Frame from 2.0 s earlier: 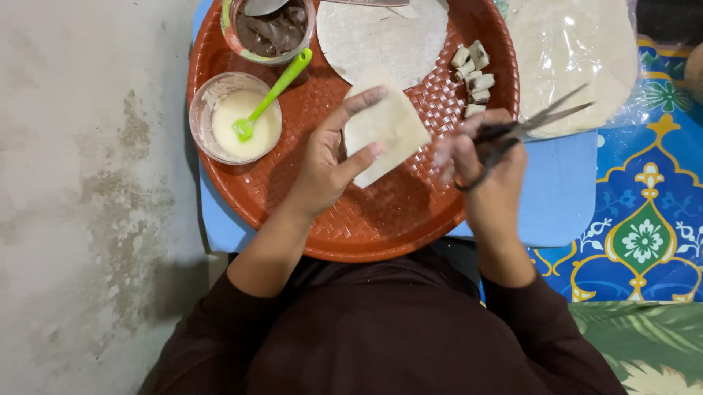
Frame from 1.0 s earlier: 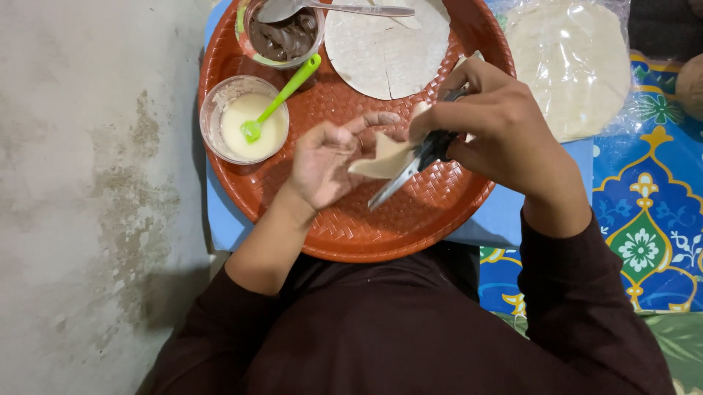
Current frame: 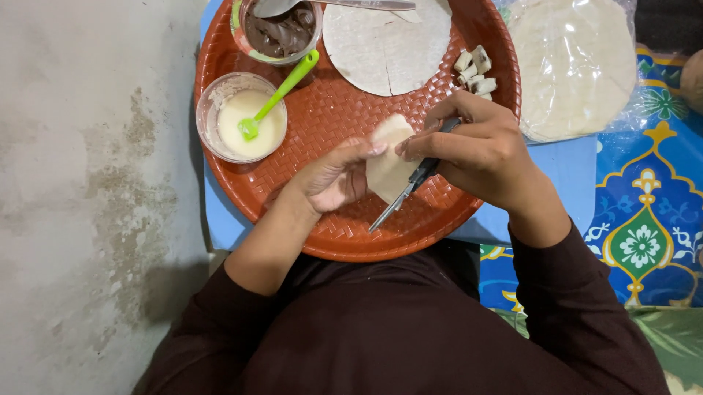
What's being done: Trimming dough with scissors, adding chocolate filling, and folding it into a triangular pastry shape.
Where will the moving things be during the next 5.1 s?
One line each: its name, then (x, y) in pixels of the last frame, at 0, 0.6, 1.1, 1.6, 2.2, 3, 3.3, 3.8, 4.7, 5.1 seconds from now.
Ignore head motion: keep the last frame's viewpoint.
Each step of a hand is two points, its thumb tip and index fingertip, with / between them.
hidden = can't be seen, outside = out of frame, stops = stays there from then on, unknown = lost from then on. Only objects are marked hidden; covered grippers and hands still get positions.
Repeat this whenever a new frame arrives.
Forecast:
black and orange scissors: (414, 182) (514, 112) (437, 183) (441, 177) (443, 185) (448, 191) (447, 193) (443, 191) (440, 187) (441, 183)
folded stack of pastry wrapper: (391, 158) (378, 129) (374, 127) (377, 130) (381, 141) (394, 155) (396, 157) (398, 160) (402, 167) (403, 170)
left hand: (374, 151)/(392, 146) (367, 139)/(377, 123) (363, 133)/(370, 120) (369, 144)/(373, 124) (379, 155)/(380, 137) (392, 171)/(396, 153) (393, 172)/(399, 154) (394, 176)/(402, 160) (395, 181)/(406, 170) (394, 184)/(404, 178)
right hand: (420, 149)/(405, 151) (453, 160)/(467, 84) (469, 216)/(416, 220) (486, 198)/(432, 230) (484, 230)/(438, 242) (490, 219)/(444, 257) (478, 227)/(429, 242) (470, 226)/(433, 244) (468, 219)/(422, 230) (478, 210)/(423, 232)

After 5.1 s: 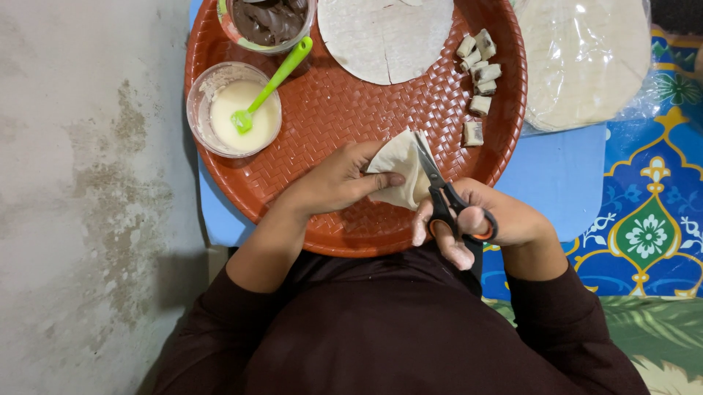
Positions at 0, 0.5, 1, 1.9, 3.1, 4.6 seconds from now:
black and orange scissors: (438, 184) (452, 181) (450, 194) (440, 184) (443, 196) (438, 188)
folded stack of pastry wrapper: (401, 169) (404, 168) (361, 118) (372, 134) (386, 157) (398, 170)
left hand: (391, 183)/(402, 177) (393, 181)/(405, 170) (353, 133)/(351, 112) (369, 152)/(368, 128) (384, 169)/(389, 151) (393, 184)/(400, 176)
right hand: (476, 214)/(421, 234) (503, 213)/(431, 232) (511, 224)/(417, 239) (513, 215)/(408, 229) (483, 232)/(421, 246) (479, 220)/(422, 241)

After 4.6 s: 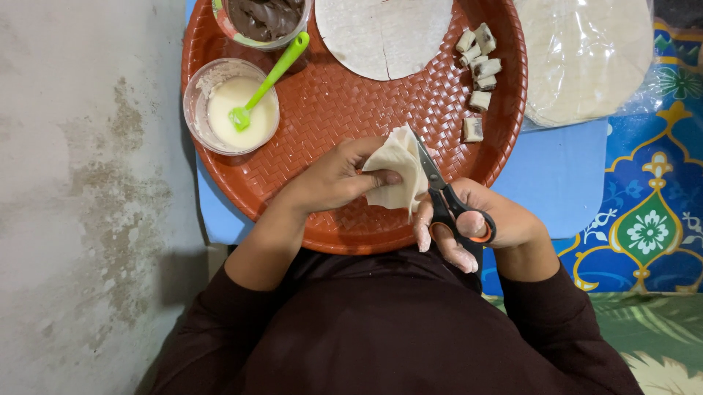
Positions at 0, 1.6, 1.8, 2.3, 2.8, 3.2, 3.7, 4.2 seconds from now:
black and orange scissors: (438, 187) hidden (396, 6) stops
folded stack of pastry wrapper: (398, 168) (377, 147) (377, 147) (376, 152) (378, 152) (378, 158) (378, 162) (391, 153)
single pastry wrapper piece: hidden hidden hidden hidden hidden (382, 132) (372, 145) (369, 151)
left hand: (393, 182)/(400, 174) (360, 139)/(365, 122) (356, 136)/(359, 122) (358, 139)/(367, 113) (370, 143)/(372, 121) (376, 147)/(375, 135) (373, 149)/(382, 139) (366, 150)/(381, 144)

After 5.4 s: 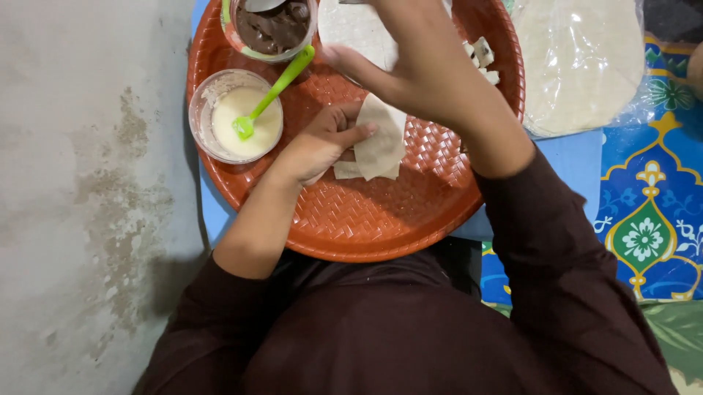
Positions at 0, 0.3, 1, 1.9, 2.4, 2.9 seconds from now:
metal spoon: (264, 3) (264, 3) (356, 19) (350, 25) (324, 5) (333, 30)
single pastry wrapper piece: (380, 132) (376, 112) (373, 115) (363, 114) (366, 116) (371, 119)
left hand: (373, 131)/(385, 120) (362, 110)/(374, 96) (365, 112)/(369, 94) (356, 106)/(332, 44) (355, 104)/(333, 57) (363, 111)/(324, 52)

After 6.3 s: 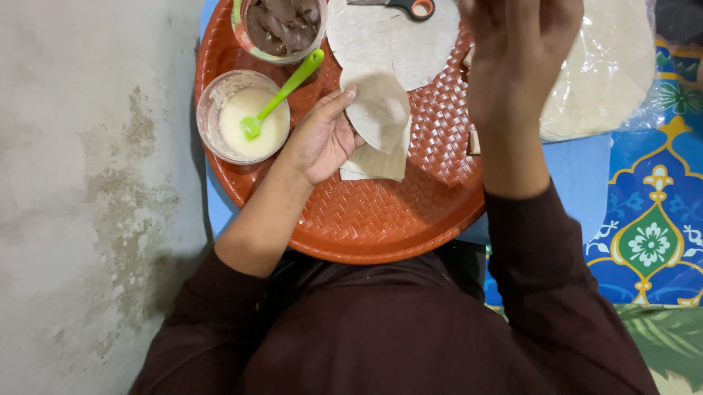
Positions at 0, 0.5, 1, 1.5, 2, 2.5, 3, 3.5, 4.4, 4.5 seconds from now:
metal spoon: hidden (447, 92) (432, 106) (436, 105) (445, 104) (452, 31) outside (284, 5) stops
left hand: (351, 92)/(365, 88) (374, 118)/(370, 94) (374, 120)/(368, 94) (372, 119)/(366, 93) (372, 120)/(366, 94) (361, 120)/(356, 92) (358, 121)/(369, 90) (356, 121)/(367, 90) (372, 119)/(383, 87) (371, 117)/(382, 86)

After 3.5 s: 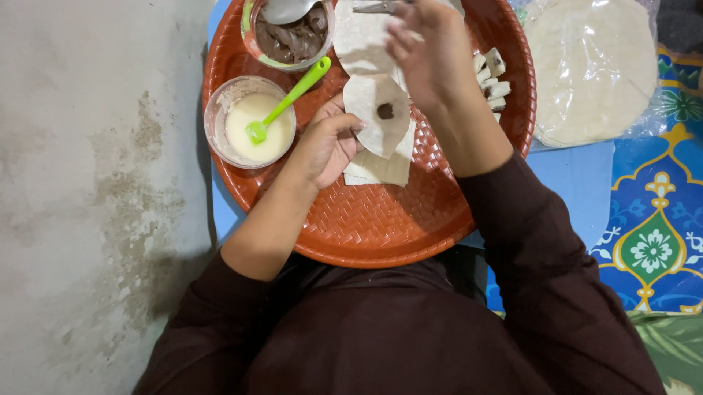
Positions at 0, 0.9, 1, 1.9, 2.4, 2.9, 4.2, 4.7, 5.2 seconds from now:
single pastry wrapper piece: (378, 113) (391, 118) (392, 116) (391, 126) (391, 125) (394, 125) (396, 130) (392, 126) (389, 123)
left hand: (359, 127)/(370, 97) (375, 125)/(386, 94) (374, 124)/(385, 93) (370, 119)/(370, 119) (370, 120)/(366, 121) (367, 125)/(366, 121) (386, 143)/(397, 114) (382, 140)/(392, 112) (378, 133)/(389, 123)
right hand: (422, 13)/(420, 15) (417, 110)/(413, 97) (421, 109)/(416, 95) (424, 115)/(422, 100) (424, 111)/(427, 102) (430, 107)/(430, 97) (430, 108)/(429, 104) (424, 128)/(421, 109) (419, 117)/(421, 106)

